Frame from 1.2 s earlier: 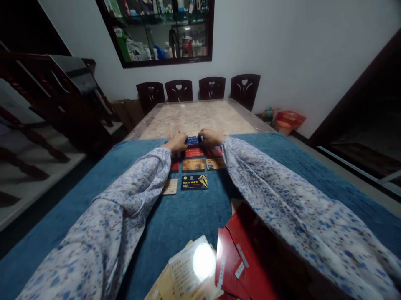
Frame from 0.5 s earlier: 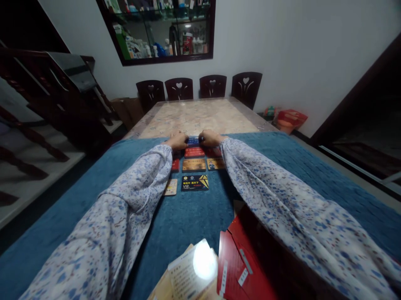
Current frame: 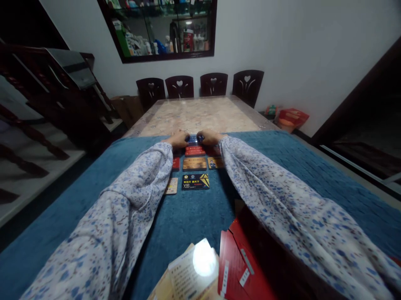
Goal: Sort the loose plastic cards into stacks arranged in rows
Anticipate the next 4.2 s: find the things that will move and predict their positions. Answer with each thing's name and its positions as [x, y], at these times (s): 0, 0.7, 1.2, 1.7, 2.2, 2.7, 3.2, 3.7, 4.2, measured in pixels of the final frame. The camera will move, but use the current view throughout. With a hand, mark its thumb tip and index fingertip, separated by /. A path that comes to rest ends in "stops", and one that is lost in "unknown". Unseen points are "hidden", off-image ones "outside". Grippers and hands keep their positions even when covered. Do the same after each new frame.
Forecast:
red plastic card: [246, 230] [246, 230] [246, 230] [246, 230] [246, 230] [255, 228] [256, 234] [253, 240] [246, 238]
left hand: [187, 145]/[189, 141] [186, 141]/[189, 136] [192, 144]/[194, 145] [204, 170]/[209, 172] [224, 204]/[227, 202] [245, 233]/[237, 224] [248, 240]/[234, 224] [242, 233]/[229, 229] [229, 223]/[227, 226]
right hand: [203, 143]/[197, 139] [205, 141]/[199, 130] [216, 143]/[210, 144] [231, 163]/[226, 166] [247, 197]/[242, 197] [253, 214]/[243, 205] [255, 219]/[244, 210] [249, 219]/[238, 211] [245, 215]/[240, 211]

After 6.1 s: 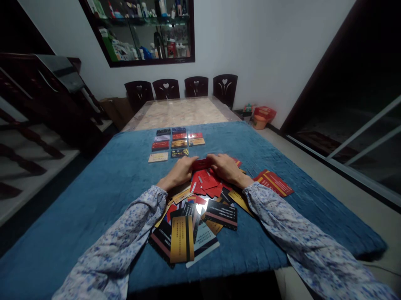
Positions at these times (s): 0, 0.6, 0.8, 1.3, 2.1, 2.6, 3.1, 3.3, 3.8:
red plastic card: [200, 164] [201, 163] [201, 163] [202, 161] [204, 153] [200, 141] [198, 132] stops
left hand: [192, 169]/[200, 160] [190, 166]/[195, 164] [191, 166]/[195, 162] [190, 165]/[196, 159] [194, 159]/[196, 151] [193, 149]/[196, 139] [190, 139]/[193, 136] [191, 138]/[192, 137] [189, 138]/[190, 138]
right hand: [214, 165]/[206, 159] [213, 165]/[206, 158] [213, 165]/[206, 158] [210, 164]/[206, 155] [213, 157]/[208, 148] [210, 146]/[205, 137] [206, 136]/[203, 135] [205, 136]/[203, 135] [202, 138]/[200, 136]

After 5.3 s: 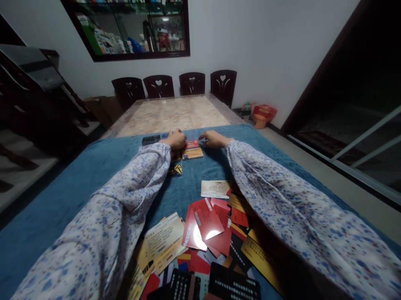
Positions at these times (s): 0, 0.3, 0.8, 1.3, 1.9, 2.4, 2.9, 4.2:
black card with pale back: [215, 188] [215, 188] [215, 188] [215, 188] [213, 189] [212, 189] [207, 188] [206, 189]
left hand: [184, 144]/[186, 145] [188, 144]/[189, 144] [192, 157]/[200, 154] [195, 178]/[202, 175] [201, 187]/[205, 190] [203, 190]/[207, 190] [200, 190]/[200, 190] [195, 190]/[194, 194]
right hand: [205, 143]/[198, 140] [212, 142]/[204, 143] [224, 151]/[217, 153] [228, 172]/[224, 174] [221, 189]/[217, 181] [221, 193]/[219, 191] [218, 190]/[214, 190] [214, 192]/[214, 190]

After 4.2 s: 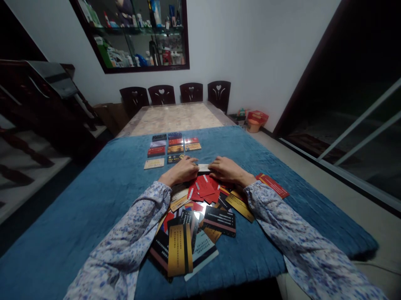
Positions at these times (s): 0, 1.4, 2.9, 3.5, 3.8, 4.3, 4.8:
black card with pale back: [204, 169] [204, 165] [202, 160] [192, 158] [184, 157] [176, 158] [176, 158]
left hand: [195, 172]/[195, 175] [192, 166]/[199, 163] [191, 167]/[197, 156] [182, 166]/[187, 153] [175, 165]/[179, 152] [168, 166]/[173, 155] [168, 166]/[173, 160]
right hand: [210, 173]/[210, 172] [212, 165]/[210, 161] [209, 164]/[207, 157] [202, 163]/[197, 152] [194, 162]/[189, 152] [185, 163]/[181, 156] [184, 163]/[181, 156]

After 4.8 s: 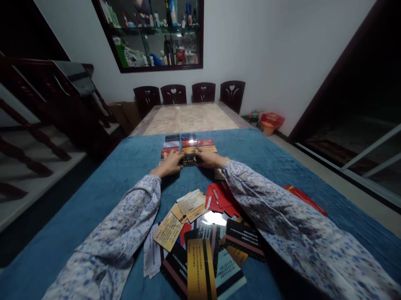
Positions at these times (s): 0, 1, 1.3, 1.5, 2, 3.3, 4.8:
left hand: [181, 167]/[186, 161] [180, 167]/[186, 161] [180, 167]/[187, 161] [180, 167]/[187, 162] [180, 167]/[186, 163] [200, 171]/[202, 173] [214, 197]/[209, 198]
right hand: [198, 166]/[194, 157] [198, 166]/[195, 159] [198, 165]/[195, 159] [198, 166]/[195, 160] [199, 165]/[196, 160] [230, 166]/[229, 170] [222, 185]/[216, 184]

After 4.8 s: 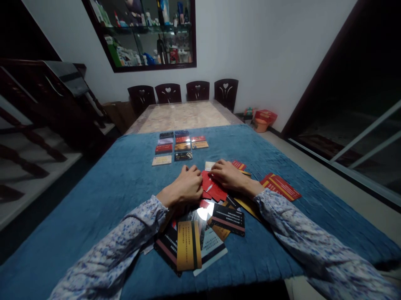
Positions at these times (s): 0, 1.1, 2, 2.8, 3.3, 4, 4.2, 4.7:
red plastic card: [208, 181] [202, 178] [198, 174] [196, 168] [195, 167] [196, 164] [196, 163] [197, 161]
left hand: [204, 187]/[199, 189] [198, 183]/[194, 183] [190, 175]/[188, 182] [186, 168]/[191, 169] [185, 169]/[189, 164] [185, 167]/[188, 162] [186, 166]/[188, 162] [188, 168]/[191, 158]
right hand: [212, 177]/[207, 177] [207, 178]/[202, 176] [205, 170]/[202, 172] [204, 168]/[199, 162] [205, 170]/[199, 161] [207, 167]/[200, 158] stops

